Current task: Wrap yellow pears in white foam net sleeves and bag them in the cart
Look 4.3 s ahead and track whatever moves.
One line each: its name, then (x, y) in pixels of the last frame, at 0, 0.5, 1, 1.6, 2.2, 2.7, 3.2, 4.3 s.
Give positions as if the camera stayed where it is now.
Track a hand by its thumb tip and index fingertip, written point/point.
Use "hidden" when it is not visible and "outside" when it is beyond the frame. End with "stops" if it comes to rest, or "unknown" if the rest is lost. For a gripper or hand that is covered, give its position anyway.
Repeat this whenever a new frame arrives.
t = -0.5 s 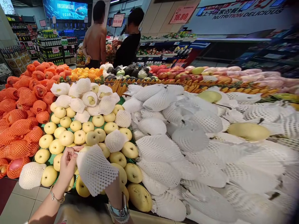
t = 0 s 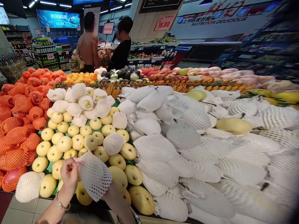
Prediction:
white foam net sleeve: (94, 175) (101, 171) (99, 170) (98, 162) (122, 91) (115, 95) stops
yellow pear: hidden hidden hidden (99, 164) (123, 93) (115, 96) (118, 97) (118, 97)
left hand: (77, 159)/(76, 164) (87, 172)/(88, 163) (87, 170)/(83, 164) (84, 159)/(90, 154) (65, 156)/(71, 151) unknown

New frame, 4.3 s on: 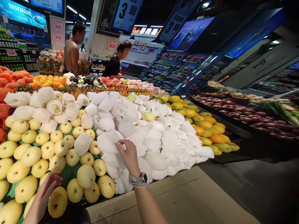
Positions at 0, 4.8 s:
yellow pear: (11, 121) outside
left hand: (55, 179)/(59, 175) (1, 129)/outside

